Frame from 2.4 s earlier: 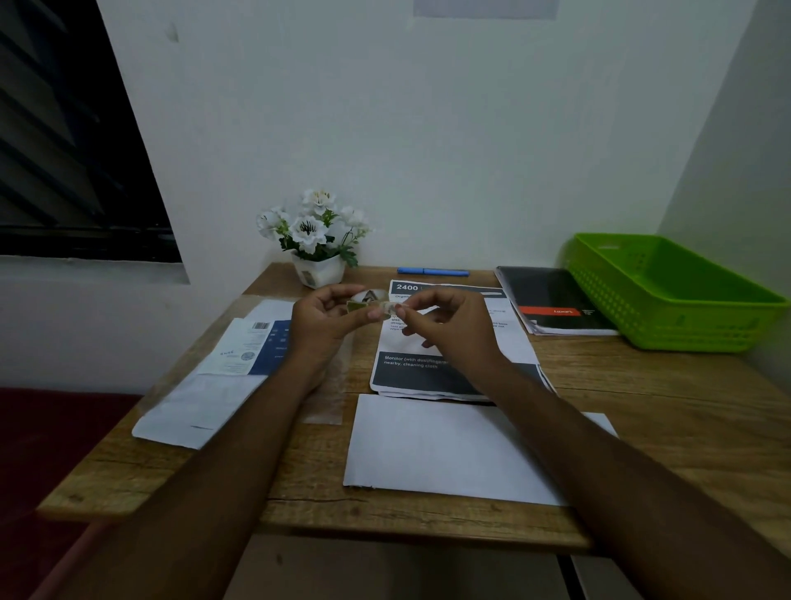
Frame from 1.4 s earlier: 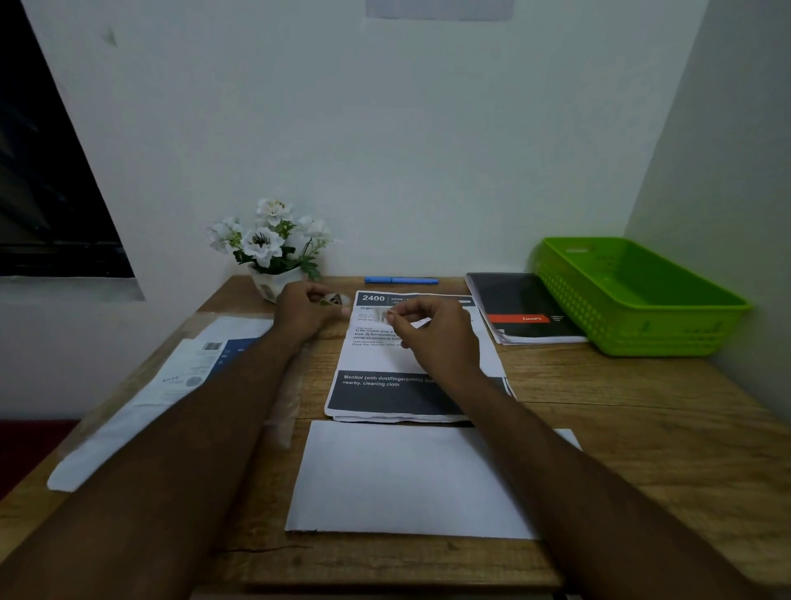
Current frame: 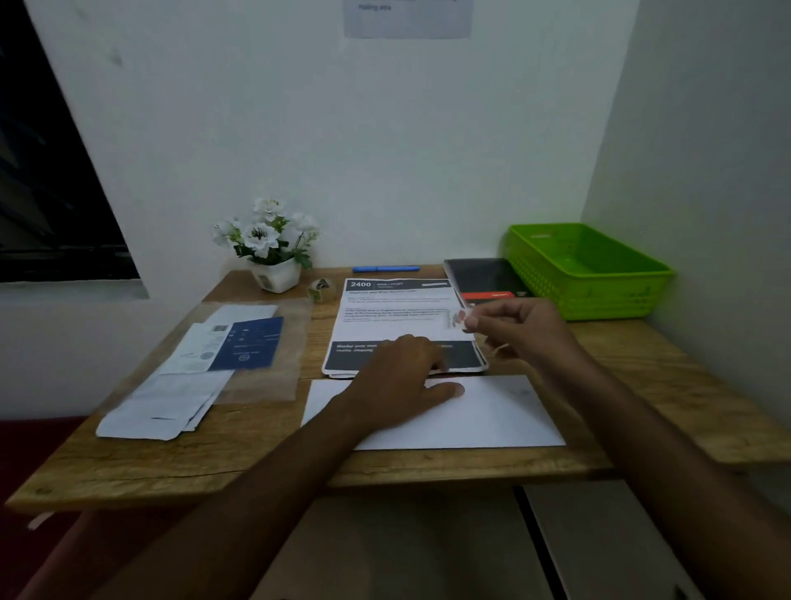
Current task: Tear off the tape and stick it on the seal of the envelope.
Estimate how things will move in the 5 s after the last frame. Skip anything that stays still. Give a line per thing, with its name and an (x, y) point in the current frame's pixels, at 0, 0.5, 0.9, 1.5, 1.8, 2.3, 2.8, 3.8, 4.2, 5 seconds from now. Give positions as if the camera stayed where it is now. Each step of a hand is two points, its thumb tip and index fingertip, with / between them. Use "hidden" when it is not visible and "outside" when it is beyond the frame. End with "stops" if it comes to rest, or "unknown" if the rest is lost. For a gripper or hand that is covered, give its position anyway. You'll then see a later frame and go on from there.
piece of tape with stamp: (460, 319) (532, 372) (541, 368) (521, 368) (518, 367) (517, 364) (515, 362) (518, 356) (515, 362) (522, 359)
sealed white envelope: (430, 412) (430, 412) (420, 410) (415, 403) (415, 404) (414, 403) (416, 404) (418, 399) (414, 403) (424, 397)
left hand: (463, 382)/(446, 366) (528, 398)/(503, 372) (518, 376)/(507, 371) (501, 350)/(507, 338) (502, 350)/(510, 338) (498, 346)/(509, 333) (505, 344)/(510, 332) (505, 341)/(517, 327) (518, 340)/(519, 345) (478, 302)/(478, 312)
right hand: (467, 321)/(466, 317) (536, 360)/(525, 354) (542, 359)/(551, 332) (522, 356)/(539, 329) (520, 355)/(538, 328) (519, 353)/(541, 325) (517, 351)/(543, 323) (512, 354)/(514, 354) (510, 363)/(511, 359) (522, 345)/(514, 357)

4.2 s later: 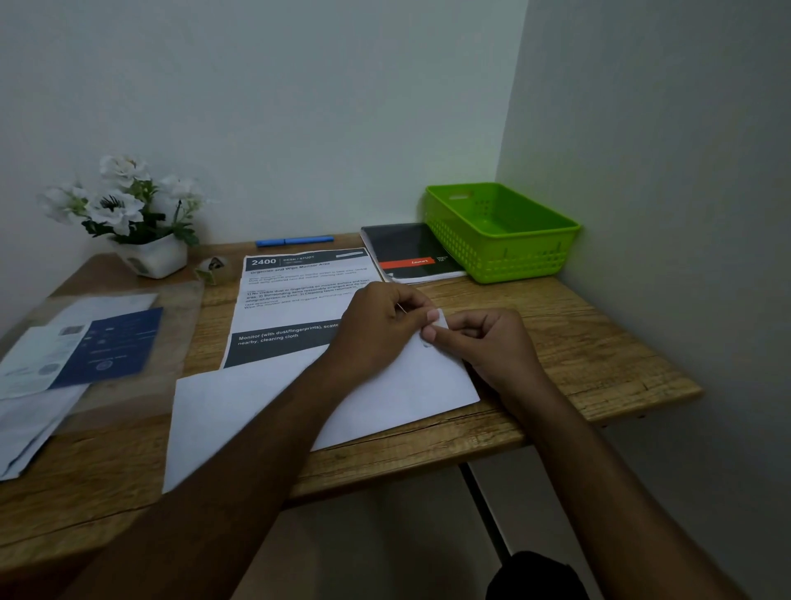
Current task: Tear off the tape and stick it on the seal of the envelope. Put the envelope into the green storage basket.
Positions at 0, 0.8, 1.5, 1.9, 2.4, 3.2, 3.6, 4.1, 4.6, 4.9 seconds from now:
piece of tape with stamp: (431, 334) (439, 329) (446, 322) (470, 299) (510, 285) hidden hidden hidden hidden hidden
sealed white envelope: (321, 395) (334, 384) (340, 365) (345, 306) (441, 221) (524, 225) (524, 223) (511, 225) stops
left hand: (433, 309)/(434, 315) (383, 272)/(385, 284) (391, 460)/(397, 440) (378, 358)/(372, 331) (409, 253)/(401, 222) (530, 238)/(508, 234) (520, 233)/(499, 236) (492, 243)/(478, 230) (393, 276)/(389, 283) (317, 310)/(309, 308)
right hand: (425, 335)/(427, 331) (437, 314)/(430, 328) (436, 323)/(436, 318) (463, 302)/(455, 293) (503, 274)/(499, 278) (552, 226)/(551, 229) (565, 225)/(557, 239) (544, 239)/(539, 255) (435, 269)/(435, 275) (354, 341)/(353, 324)

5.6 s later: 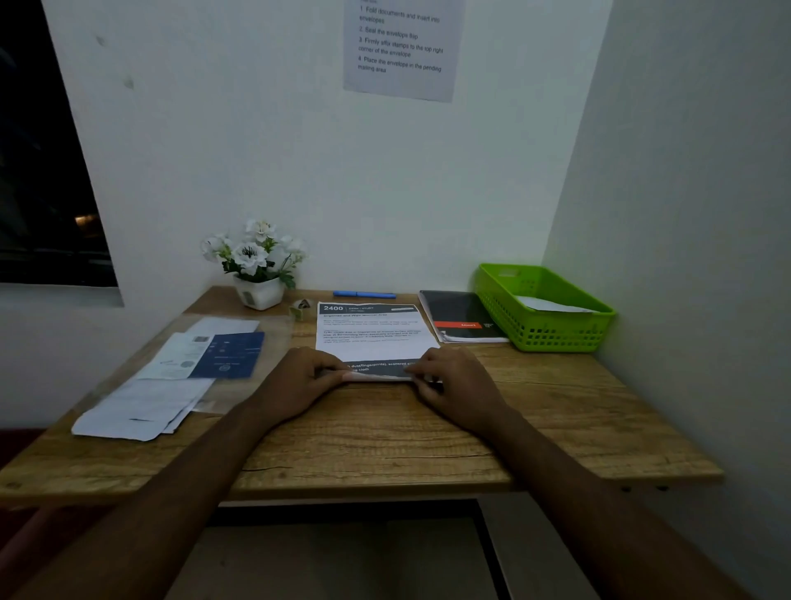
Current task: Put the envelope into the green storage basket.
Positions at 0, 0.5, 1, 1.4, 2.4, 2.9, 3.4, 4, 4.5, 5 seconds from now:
printed sheet headed 2400: (373, 338) (378, 336) (386, 337) (386, 333) (382, 347) (392, 390) (394, 391) (397, 390) (399, 401) (399, 401)
left hand: (351, 374)/(356, 374) (346, 375)/(354, 364) (344, 383)/(348, 371) (354, 373)/(353, 370) (335, 376)/(343, 364) (335, 463)/(343, 450) (331, 352)/(330, 352) (349, 353)/(328, 341) (322, 350)/(336, 350) (355, 366)/(346, 350)
right hand: (411, 379)/(403, 369) (409, 376)/(402, 371) (409, 375)/(408, 374) (411, 369)/(410, 370) (467, 389)/(462, 386) (467, 476)/(457, 465) (444, 358)/(441, 356) (425, 357)/(455, 319) (446, 360)/(433, 357) (451, 350)/(431, 358)

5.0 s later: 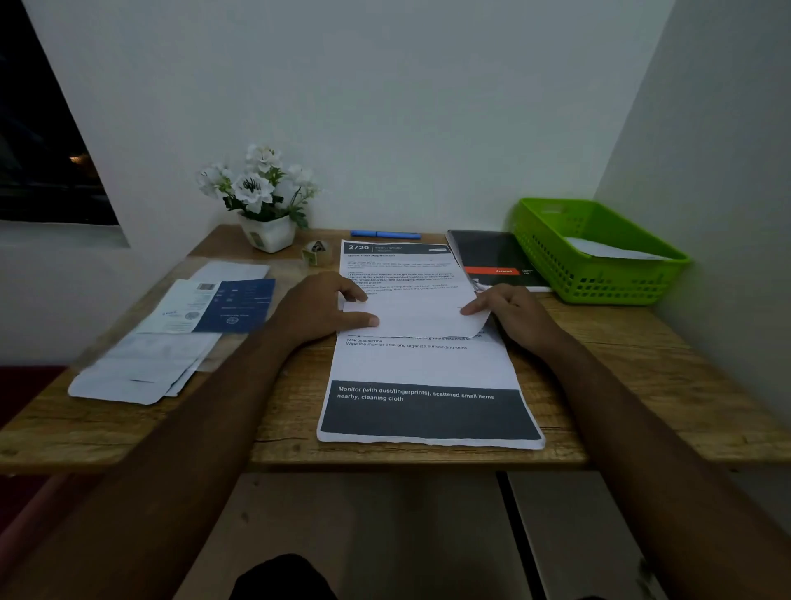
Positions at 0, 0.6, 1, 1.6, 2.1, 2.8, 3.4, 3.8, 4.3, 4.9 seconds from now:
printed sheet headed 2400: (426, 359) (427, 360) (430, 362) (420, 342) (417, 345) (418, 352) (420, 354) (419, 347) (419, 330) (419, 357)
left hand: (377, 319)/(366, 301) (377, 326)/(367, 294) (375, 327)/(376, 295) (366, 302)/(362, 283) (363, 317)/(364, 302) (365, 331)/(376, 307) (369, 346)/(377, 308) (369, 334)/(375, 294) (366, 326)/(359, 306) (335, 347)/(362, 343)
right hand: (486, 302)/(463, 311) (453, 331)/(462, 292) (452, 335)/(472, 280) (467, 315)/(467, 303) (481, 315)/(478, 320) (490, 310)/(466, 314) (464, 348)/(461, 313) (463, 350)/(480, 309) (468, 333)/(481, 300) (493, 348)/(466, 346)

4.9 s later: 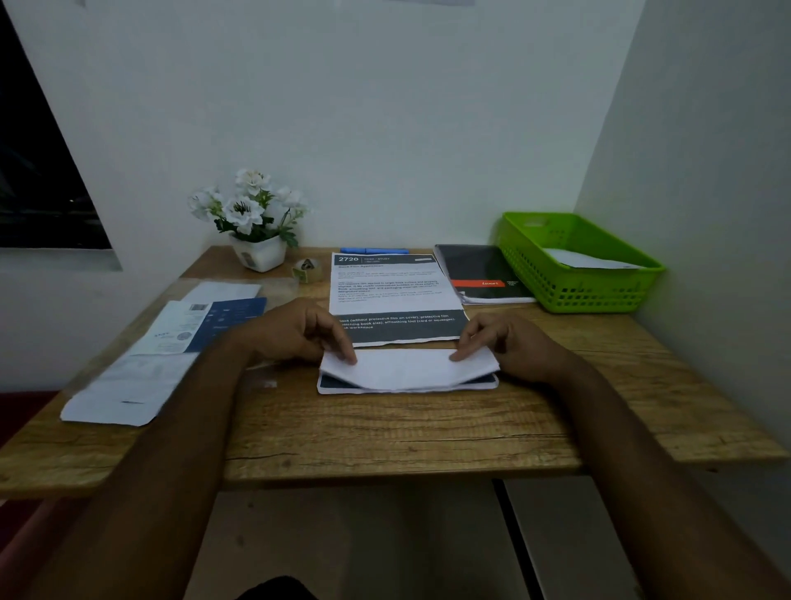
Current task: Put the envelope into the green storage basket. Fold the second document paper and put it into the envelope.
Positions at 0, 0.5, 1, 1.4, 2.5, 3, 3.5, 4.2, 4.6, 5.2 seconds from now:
printed sheet headed 2400: (408, 370) (416, 379) (396, 381) (422, 380) stops
left hand: (325, 362)/(352, 358) (368, 377)/(380, 372) (376, 379)/(378, 354) (362, 370)/(369, 350) (296, 361)/(300, 356) (160, 390)/(160, 365) (147, 327)/(145, 327) (149, 322)/(147, 322) unknown
right hand: (479, 358)/(453, 357) (472, 358)/(445, 356) (427, 389)/(411, 354) (502, 387)/(476, 355) (298, 364)/(296, 364) (162, 401)/(164, 389) (113, 423)/(126, 388) (167, 382)/(175, 375) unknown

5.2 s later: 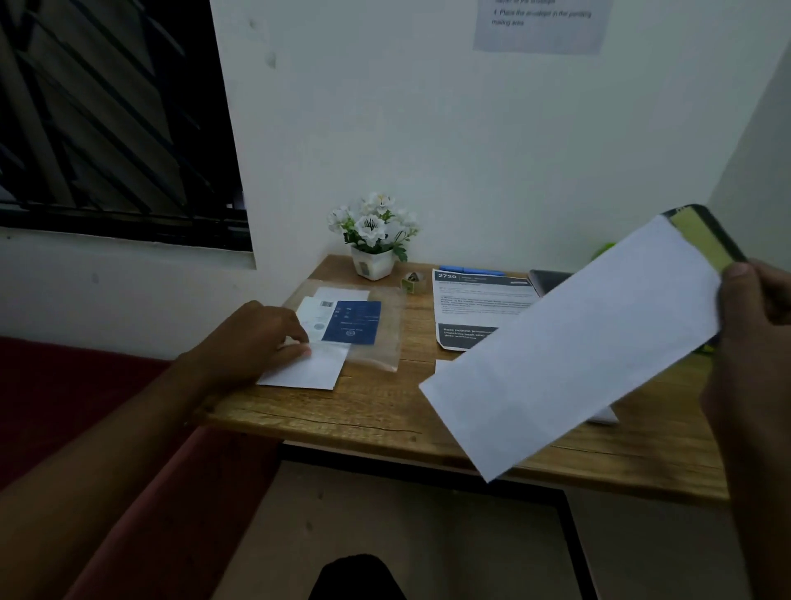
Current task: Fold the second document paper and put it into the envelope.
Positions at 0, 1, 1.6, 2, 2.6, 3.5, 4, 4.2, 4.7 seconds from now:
printed sheet headed 2400: (602, 414) (602, 414) (602, 414) (602, 414) (602, 414) (553, 366) (595, 318) (620, 295) (622, 305)
white envelope with yellow flap strip: hidden (539, 350) (493, 315) (487, 310) (476, 305) (451, 291) (447, 291) (444, 289) (436, 292)

